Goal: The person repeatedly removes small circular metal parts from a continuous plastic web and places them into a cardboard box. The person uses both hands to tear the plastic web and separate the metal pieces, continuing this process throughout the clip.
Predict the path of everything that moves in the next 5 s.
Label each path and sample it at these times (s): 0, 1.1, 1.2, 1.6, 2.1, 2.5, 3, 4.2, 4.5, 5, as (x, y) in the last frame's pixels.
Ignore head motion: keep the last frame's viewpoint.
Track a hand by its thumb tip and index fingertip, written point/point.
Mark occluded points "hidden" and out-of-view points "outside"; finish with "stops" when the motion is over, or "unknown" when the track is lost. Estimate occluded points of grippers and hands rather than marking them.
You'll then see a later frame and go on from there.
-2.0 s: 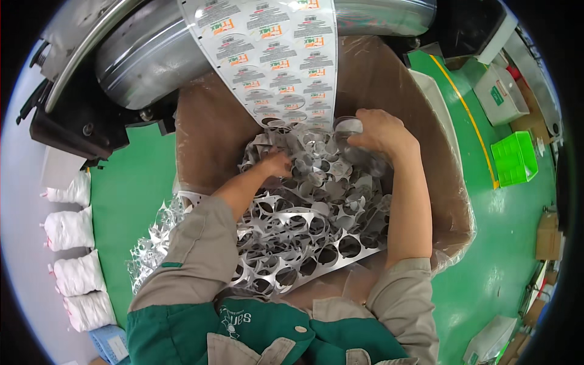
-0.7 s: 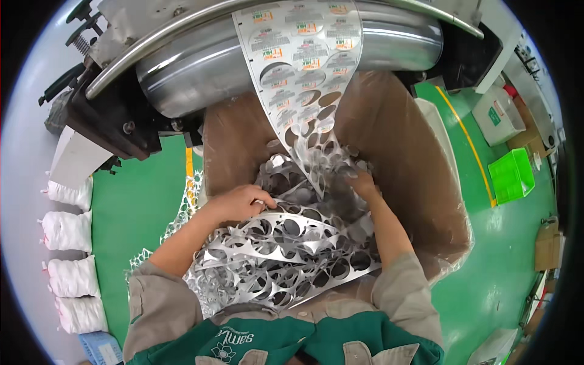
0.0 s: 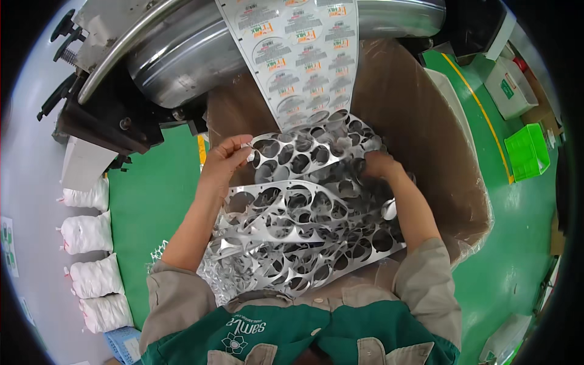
stainless steel bowl: (367, 187) (358, 60) (375, 65) (363, 188) (326, 170) (329, 153) (356, 182) (333, 171) (355, 166) (331, 174)
silver foil web with punched round holes: (297, 210) (290, 208) (286, 208) (295, 202) (294, 210) (286, 226) (287, 207) (269, 268) (270, 258) (268, 274)
left hand: (250, 150)/(252, 141) (220, 143)/(222, 129) (224, 136)/(223, 123) (218, 123)/(223, 115) (180, 104)/(210, 86) (202, 183)/(214, 151) (179, 172)/(190, 163) unknown
right hand: (361, 174)/(368, 161) (444, 72)/(422, 52) (436, 84)/(408, 65) (349, 187)/(352, 170) (339, 182)/(344, 171) (390, 126)/(363, 106) (348, 178)/(349, 166) (334, 165)/(340, 153) (347, 152)/(345, 137) (342, 164)/(346, 150)

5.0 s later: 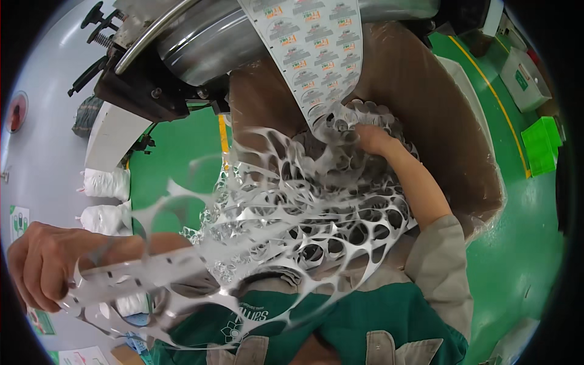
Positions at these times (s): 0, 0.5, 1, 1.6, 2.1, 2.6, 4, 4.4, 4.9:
stainless steel bowl: (345, 153) (317, 167) (335, 102) (370, 140) (349, 155) (388, 141) (351, 125) (352, 161) (310, 146)
silver foil web with punched round holes: (278, 224) (233, 237) (248, 228) (275, 221) (273, 214) (298, 212) (302, 206) (298, 208) (288, 226)
right hand: (356, 144)/(359, 130) (358, 107)/(343, 109) (383, 78)/(369, 72) (366, 126)/(367, 117) (350, 138)/(351, 124) (376, 124)/(378, 107) (357, 120)/(356, 107) (358, 149)/(365, 135) (343, 114)/(332, 118)

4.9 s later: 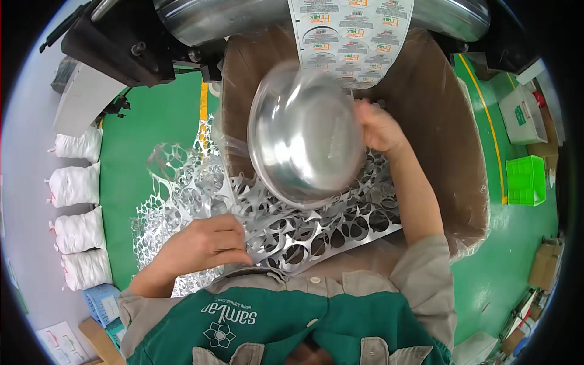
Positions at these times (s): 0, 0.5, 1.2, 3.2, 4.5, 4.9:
stainless steel bowl: (306, 135) (369, 145) (377, 152) (348, 154) (297, 157) (386, 167)
silver foil web with punched round holes: (274, 224) (289, 206) (275, 208) (277, 242) (222, 213) (265, 194)
left hand: (245, 261)/(238, 249) (235, 196)/(235, 167) (188, 194)/(194, 180) (158, 313)/(177, 325) (129, 194)/(129, 160) (134, 213)/(139, 207)
right hand: (351, 109)/(335, 109) (365, 140)/(366, 125) (369, 141)/(368, 123) (348, 149)/(356, 130) (352, 112)/(325, 103) (384, 155)/(382, 142)

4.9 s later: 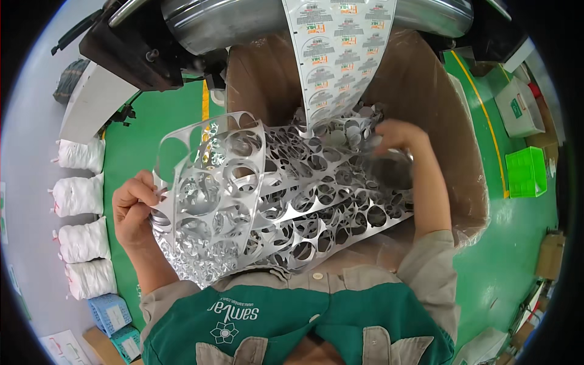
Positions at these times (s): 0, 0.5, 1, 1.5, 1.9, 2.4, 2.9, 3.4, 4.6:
stainless steel bowl: (385, 164) (368, 166) (360, 103) (353, 141) (349, 127) (340, 119) (359, 158) (338, 86) (360, 161)
silver foil web with punched round holes: (269, 192) (274, 195) (298, 196) (287, 198) (262, 200) (271, 214) (254, 200) (264, 193) (288, 212)
left hand: (145, 211)/(150, 204) (143, 178)/(140, 170) (231, 192)/(266, 179) (167, 208)/(193, 199) (111, 218)/(113, 230) (128, 308)/(127, 321) (102, 249)/(105, 235) (155, 195)/(158, 194) (236, 243)/(253, 198)
right hand: (382, 153)/(380, 141) (362, 153)/(369, 148) (360, 100)/(361, 83) (360, 137)/(369, 129) (398, 89)/(380, 84) (379, 96)/(364, 89) (373, 159)/(375, 145) (381, 94)/(362, 91) (363, 147)/(363, 139)

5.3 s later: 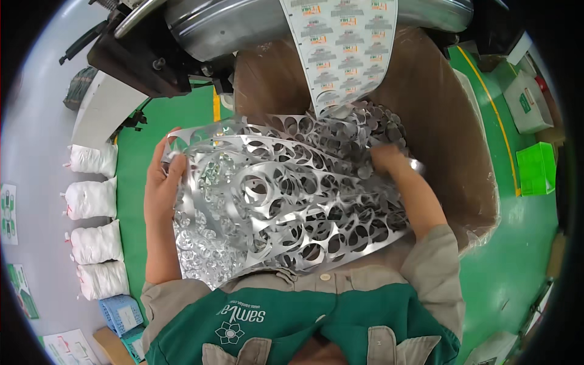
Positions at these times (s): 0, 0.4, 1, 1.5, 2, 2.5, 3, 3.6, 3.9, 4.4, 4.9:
stainless steel bowl: (391, 172) (364, 109) (319, 80) (380, 167) (378, 170) (301, 79) (355, 128) (368, 167) (366, 161) (384, 70) (373, 166)
silver foil web with punched round holes: (278, 196) (276, 210) (297, 218) (298, 210) (296, 209) (290, 213) (283, 206) (269, 194) (282, 205) (296, 194) (300, 190)
left hand: (184, 157)/(179, 132) (168, 231)/(174, 190) (217, 300)/(236, 305) (214, 287)/(241, 297) (196, 224)/(199, 183) (220, 260)/(237, 244) (169, 275)/(169, 245) (146, 237)/(133, 217) (197, 175)/(175, 122) (212, 108)/(219, 91) (248, 117)/(250, 105)
right hand: (374, 168)/(375, 152) (407, 97)/(382, 88) (420, 59)/(385, 46) (373, 162)/(372, 146) (371, 155)/(380, 142) (401, 66)/(365, 63) (366, 119)/(362, 108) (391, 164)/(392, 160) (378, 153)/(379, 145) (455, 66)/(422, 47) (374, 167)/(374, 155)

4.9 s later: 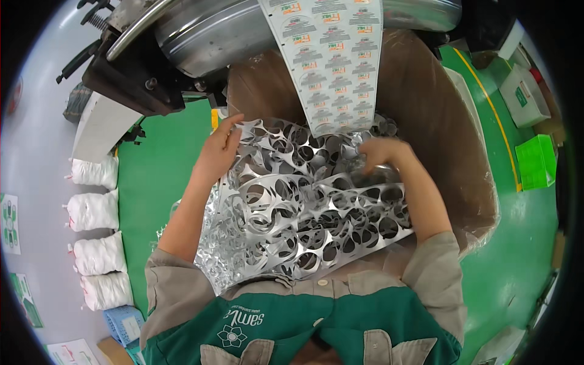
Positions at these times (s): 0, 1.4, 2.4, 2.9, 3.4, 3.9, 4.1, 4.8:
stainless steel bowl: (367, 172) (339, 158) (336, 125) (333, 97) (370, 137) (371, 172) (366, 151) (336, 146)
silver foil web with punched round holes: (292, 201) (160, 240) (295, 221) (296, 207) (296, 203) (286, 207) (286, 203) (286, 226)
left hand: (238, 131)/(240, 119) (231, 253)/(266, 255) (217, 120)/(219, 98) (256, 148)/(261, 126) (247, 140)/(254, 119) (174, 207)/(191, 189) (193, 243)/(224, 229) (215, 316)/(231, 311)
right hand: (367, 172)/(367, 160) (343, 141)/(350, 138) (370, 159)/(369, 147) (378, 94)/(364, 78) (366, 134)/(367, 117) (362, 165)/(368, 151) (363, 149)/(358, 132) (344, 147)/(334, 123)

